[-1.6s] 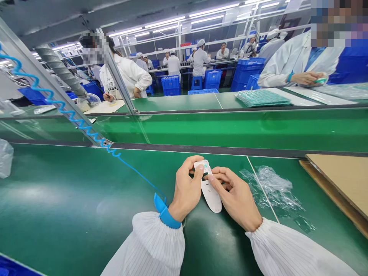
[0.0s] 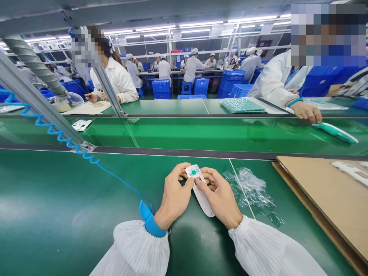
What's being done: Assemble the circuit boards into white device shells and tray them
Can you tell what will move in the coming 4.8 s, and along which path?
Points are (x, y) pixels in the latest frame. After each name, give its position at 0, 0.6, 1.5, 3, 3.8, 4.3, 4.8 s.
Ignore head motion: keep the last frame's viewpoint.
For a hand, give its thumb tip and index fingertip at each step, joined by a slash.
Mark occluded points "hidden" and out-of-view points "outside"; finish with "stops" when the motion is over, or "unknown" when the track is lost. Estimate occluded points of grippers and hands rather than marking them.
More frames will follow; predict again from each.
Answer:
white device shell with green button: (200, 190) (201, 190) (196, 181) (214, 170) (348, 184) (363, 176) outside
left hand: (192, 178)/(194, 167) (194, 178)/(195, 168) (194, 177)/(190, 162) (189, 165)/(180, 158) (188, 166)/(183, 162) (189, 166)/(184, 164) (190, 167)/(186, 165)
right hand: (195, 177)/(197, 172) (196, 175)/(197, 172) (196, 179)/(196, 172) (213, 166)/(213, 163) outside (356, 179)/(356, 180) (233, 167)/(234, 168)

